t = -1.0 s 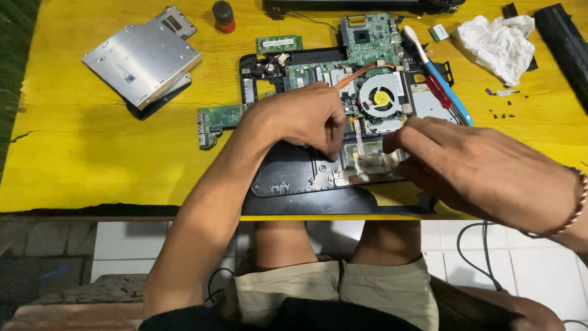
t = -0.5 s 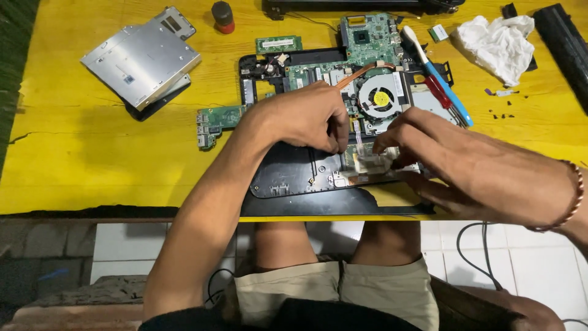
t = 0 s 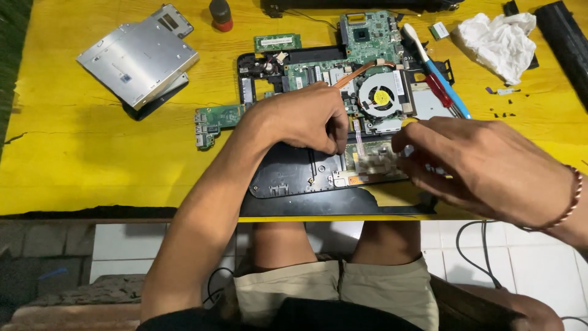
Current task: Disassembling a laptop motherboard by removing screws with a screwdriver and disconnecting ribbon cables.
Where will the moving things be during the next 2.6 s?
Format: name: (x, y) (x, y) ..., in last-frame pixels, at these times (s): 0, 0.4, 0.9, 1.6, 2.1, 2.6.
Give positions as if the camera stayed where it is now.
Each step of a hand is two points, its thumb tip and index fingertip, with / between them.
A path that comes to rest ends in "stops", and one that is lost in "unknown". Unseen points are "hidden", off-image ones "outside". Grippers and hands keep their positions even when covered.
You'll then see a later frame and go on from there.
red-handled screwdriver: (419, 160) (424, 158) (447, 145) (452, 98) (515, 24) (490, 36)
left hand: (333, 152)/(342, 154) (335, 153)/(343, 153) (349, 152)/(355, 151) (380, 121)/(383, 123) (414, 114)/(410, 115) (443, 112)/(451, 104)
right hand: (416, 170)/(413, 151) (424, 187)/(404, 151) (437, 156)/(440, 132) (436, 107)/(442, 89) (504, 13)/(522, 7) (482, 23)/(494, 19)

